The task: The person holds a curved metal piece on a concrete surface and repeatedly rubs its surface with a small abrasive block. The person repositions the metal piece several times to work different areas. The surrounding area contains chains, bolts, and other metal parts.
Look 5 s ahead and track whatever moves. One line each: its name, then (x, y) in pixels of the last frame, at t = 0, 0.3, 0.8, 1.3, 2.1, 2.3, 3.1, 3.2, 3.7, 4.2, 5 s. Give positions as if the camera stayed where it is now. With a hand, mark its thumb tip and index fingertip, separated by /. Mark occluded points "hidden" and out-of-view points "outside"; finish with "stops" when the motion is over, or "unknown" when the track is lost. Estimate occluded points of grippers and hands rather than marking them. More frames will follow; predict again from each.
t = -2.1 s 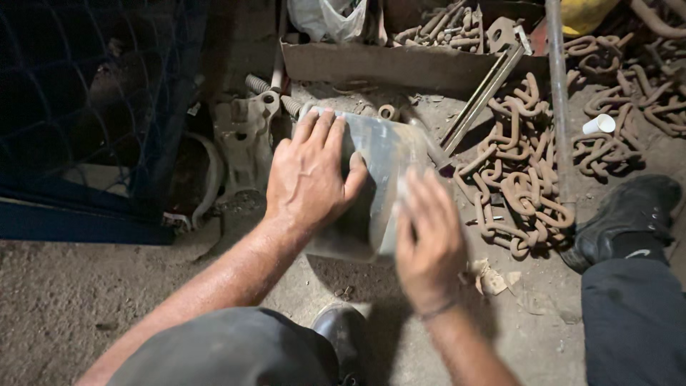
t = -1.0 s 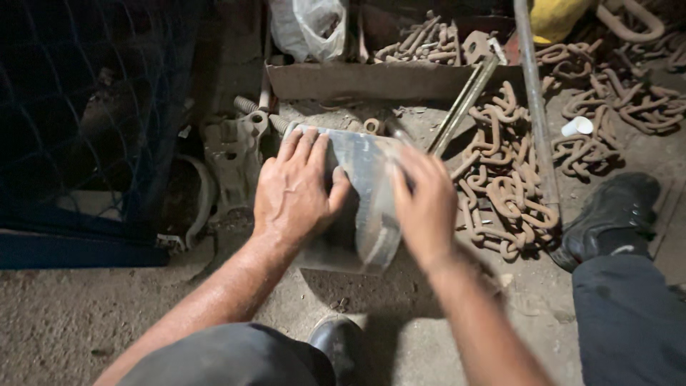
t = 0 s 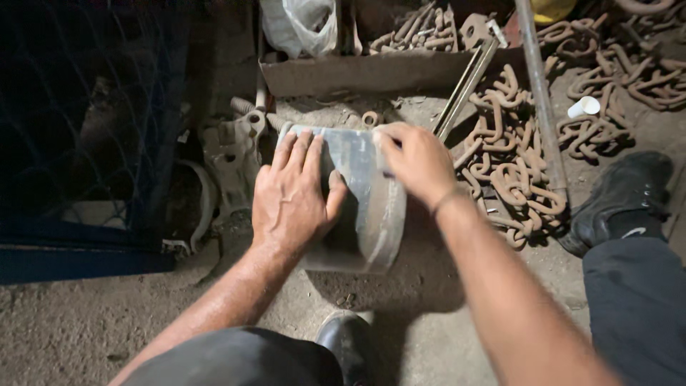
small grey abrasive pad: (387, 155) (378, 225) (381, 183) (388, 154) (379, 229) (382, 235) (393, 168) (386, 178) (380, 165) (367, 196) (375, 176)
left hand: (337, 175)/(315, 134) (335, 176)/(311, 137) (335, 178)/(313, 139) (340, 178)/(315, 138) (335, 173)/(312, 136) (337, 176)/(315, 138) (339, 170)/(316, 134) (335, 171)/(313, 134) (339, 181)/(318, 142) (340, 183)/(317, 142) (311, 172)/(302, 143)
right hand: (381, 139)/(380, 138) (380, 212)/(382, 181) (370, 165)/(380, 143) (387, 132)/(387, 131) (382, 213)/(384, 189) (386, 215)/(389, 195) (380, 146)/(383, 129) (383, 158)/(381, 140) (373, 144)/(373, 133) (368, 174)/(366, 161) (363, 148)/(364, 139)

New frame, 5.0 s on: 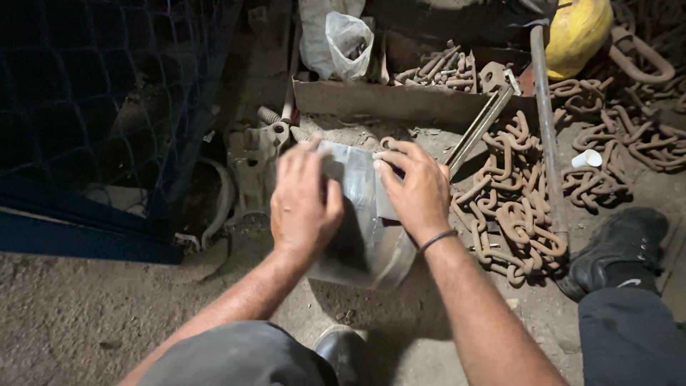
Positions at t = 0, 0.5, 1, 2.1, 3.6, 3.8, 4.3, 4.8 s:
curved metal cylinder: (361, 216) (356, 210) (359, 208) (360, 219) (362, 207) (367, 202) (364, 210) (357, 215)
small grey abrasive pad: (388, 193) (356, 228) (369, 232) (361, 163) (353, 196) (371, 233) (385, 229) (391, 181)
left hand: (330, 182)/(325, 153) (307, 156)/(311, 178) (303, 158)/(314, 180) (305, 169)/(313, 189) (276, 144)/(319, 171) (292, 138)/(317, 180) (320, 148)/(315, 167) (316, 164)/(309, 180)
right hand: (379, 165)/(380, 157) (352, 210)/(353, 191) (323, 248)/(320, 228) (350, 146)/(354, 152) (325, 220)/(320, 190) (329, 246)/(330, 231) (383, 216)/(381, 189) (391, 161)/(387, 150)

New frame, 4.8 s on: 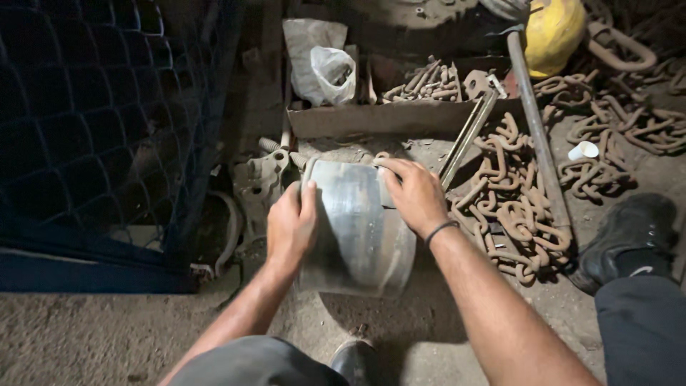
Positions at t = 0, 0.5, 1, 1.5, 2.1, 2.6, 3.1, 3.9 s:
small grey abrasive pad: (387, 190) (384, 187) (397, 256) (393, 239) (404, 193) (393, 253) (401, 215) (389, 246)
left hand: (311, 182)/(307, 197) (302, 208)/(315, 232) (308, 176)/(305, 193) (308, 171)/(297, 180) (307, 176)/(300, 184) stops
right hand: (384, 171)/(380, 160) (380, 170)/(375, 163) (373, 259)/(369, 232) (391, 227)/(390, 206) (395, 178)/(399, 165) (388, 244)/(389, 230) (394, 203)/(395, 185) (385, 237)/(386, 220)

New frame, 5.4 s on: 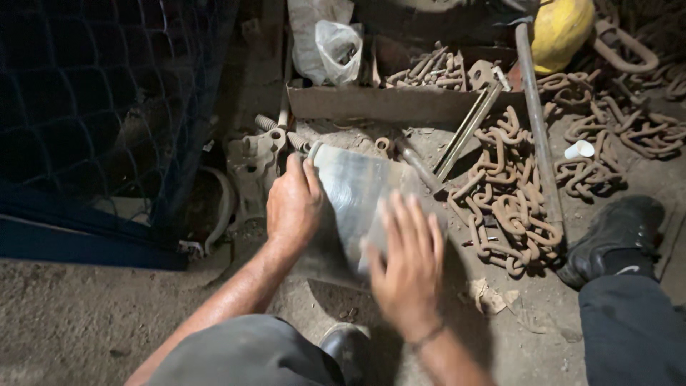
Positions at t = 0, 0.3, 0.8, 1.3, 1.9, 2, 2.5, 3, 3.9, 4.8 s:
small grey abrasive pad: (388, 236) (384, 213) (380, 244) (396, 254) (389, 254) (396, 222) (403, 216) (403, 220) (411, 181) (411, 209)
right hand: (365, 238)/(383, 199) (374, 212)/(388, 179) (362, 255)/(383, 210) (369, 276)/(386, 235) (384, 254)/(385, 226) (393, 216)/(394, 195) (399, 215)/(407, 180) (393, 220)/(413, 185) (397, 177)/(417, 154) (392, 207)/(414, 177)

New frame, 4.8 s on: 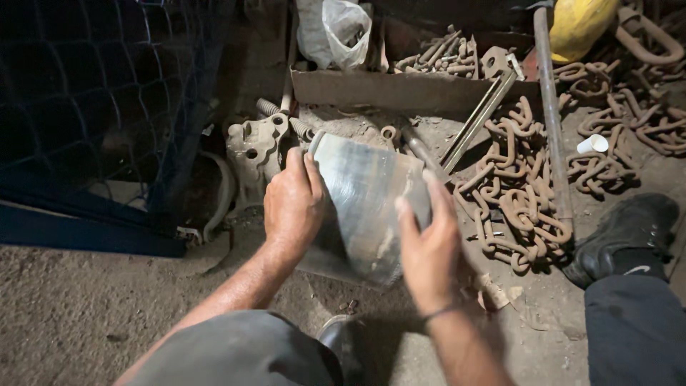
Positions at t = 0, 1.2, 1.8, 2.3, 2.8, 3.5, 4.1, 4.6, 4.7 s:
small grey abrasive pad: (420, 202) (419, 207) (424, 194) (421, 160) (415, 159) (413, 161) (408, 162) (413, 174) (407, 167)
right hand: (400, 200)/(425, 169) (403, 206)/(427, 179) (407, 195)/(429, 169) (406, 164)/(418, 143) (402, 153)/(414, 133) (401, 157)/(414, 135) (393, 159)/(409, 135) (397, 174)/(421, 143) (395, 160)/(419, 131)

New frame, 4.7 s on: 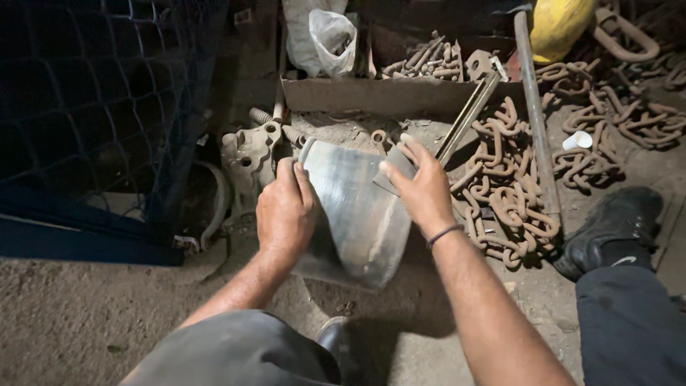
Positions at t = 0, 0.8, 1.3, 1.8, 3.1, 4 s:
small grey abrasive pad: (394, 170) (402, 178) (396, 168) (402, 178) (405, 171) (395, 227)
right hand: (382, 164)/(405, 135) (386, 178)/(403, 151) (384, 162)/(396, 142) (389, 178)/(402, 156) (392, 162)/(399, 141) (385, 227)/(402, 192)

